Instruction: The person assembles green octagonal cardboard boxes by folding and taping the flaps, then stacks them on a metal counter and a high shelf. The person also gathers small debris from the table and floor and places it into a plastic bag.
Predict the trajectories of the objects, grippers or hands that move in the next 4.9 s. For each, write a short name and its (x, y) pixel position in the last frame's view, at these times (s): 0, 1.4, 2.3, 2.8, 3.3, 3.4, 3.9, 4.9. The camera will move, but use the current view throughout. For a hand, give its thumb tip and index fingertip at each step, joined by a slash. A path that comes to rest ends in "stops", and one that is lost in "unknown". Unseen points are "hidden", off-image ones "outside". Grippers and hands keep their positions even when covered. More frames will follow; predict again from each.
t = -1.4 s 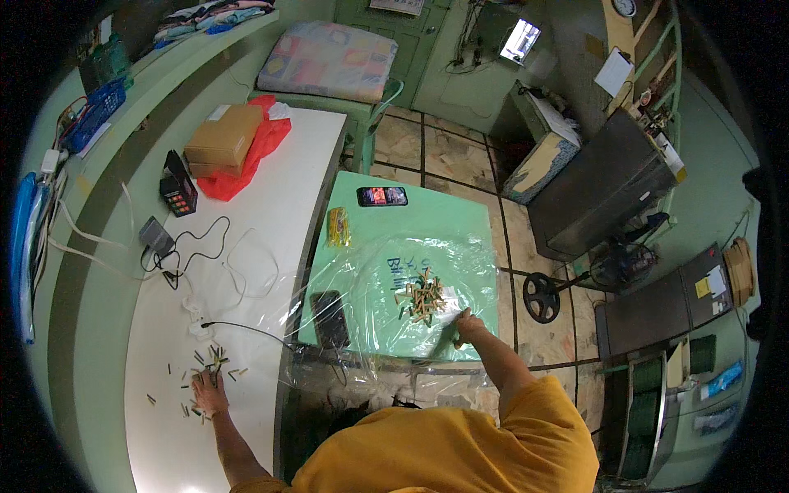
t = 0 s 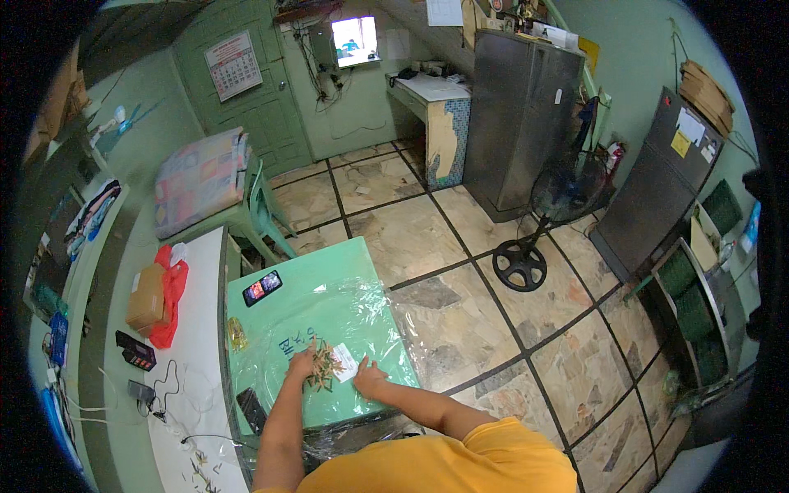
bunch of small cardboard scraps: (201, 468) outside outside outside outside outside stops
left hand: (311, 349)/(310, 354) outside outside outside outside outside outside outside
right hand: (371, 398)/(360, 369) (220, 489)/(205, 474) outside/(204, 483) outside outside outside (221, 425)/(230, 430) (222, 445)/(207, 434)

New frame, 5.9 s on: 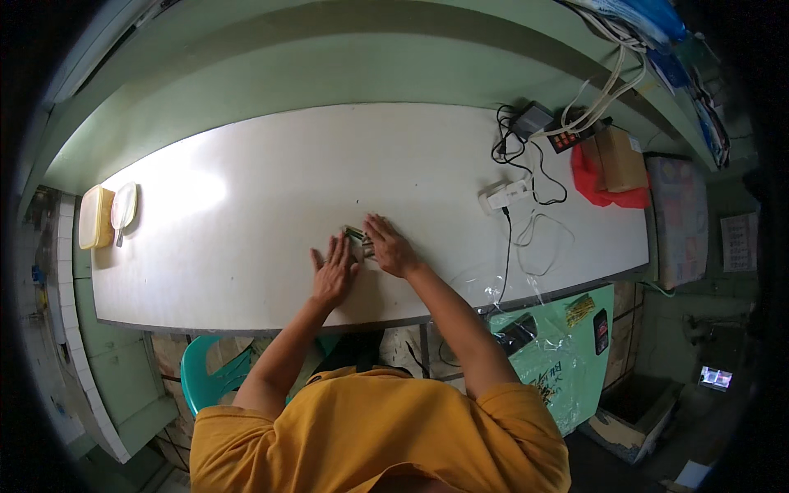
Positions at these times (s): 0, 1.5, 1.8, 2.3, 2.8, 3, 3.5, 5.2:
bunch of small cardboard scraps: (359, 242) (534, 291) (554, 399) (539, 391) hidden hidden hidden hidden
left hand: (355, 266)/(346, 239) (380, 209)/(368, 202) (443, 219)/(437, 214) (539, 389)/(534, 379) (564, 364)/(560, 364) (582, 393)/(594, 380) (376, 236)/(372, 233) (383, 203)/(378, 205)
right hand: (376, 244)/(367, 222) (563, 277)/(546, 291) (574, 388)/(560, 397) (549, 391)/(549, 394) (539, 397)/(550, 386) (561, 381)/(558, 368) (430, 269)/(431, 263) (539, 408)/(542, 405)

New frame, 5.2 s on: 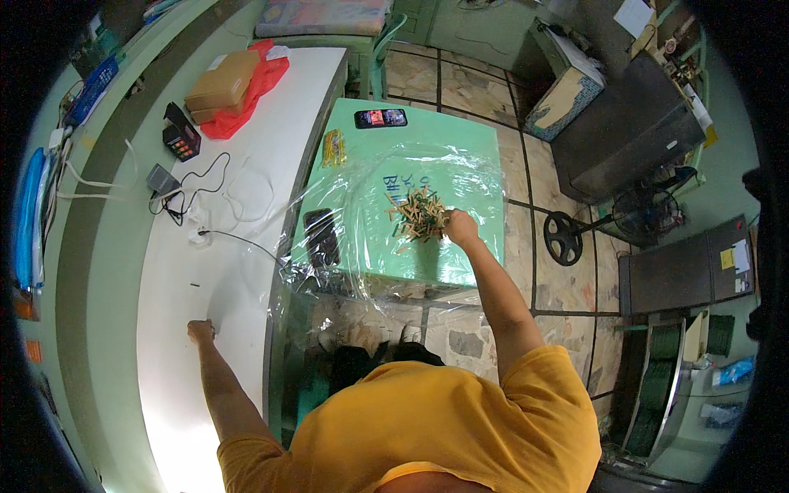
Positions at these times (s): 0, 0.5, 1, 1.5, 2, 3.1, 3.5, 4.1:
clear plastic sheet: (388, 228) (388, 228) (388, 228) (388, 228) (409, 231) (413, 216) (426, 217) (418, 220)
pile of cardboard scraps: (422, 214) (422, 214) (422, 214) (422, 214) (422, 214) (422, 214) (428, 234) (419, 246)
left hand: (206, 324)/(207, 328) (201, 305)/(200, 303) (199, 285)/(199, 282) (269, 228)/(266, 227) (375, 262)/(373, 271) (437, 271)/(435, 259) (419, 281)/(412, 248) (413, 226)/(410, 225)
right hand: (444, 224)/(445, 219) (511, 260)/(509, 259) (507, 269)/(505, 273) (521, 312)/(518, 318) (494, 296)/(476, 313) (437, 266)/(434, 232) (434, 238)/(432, 235) (444, 226)/(451, 211)

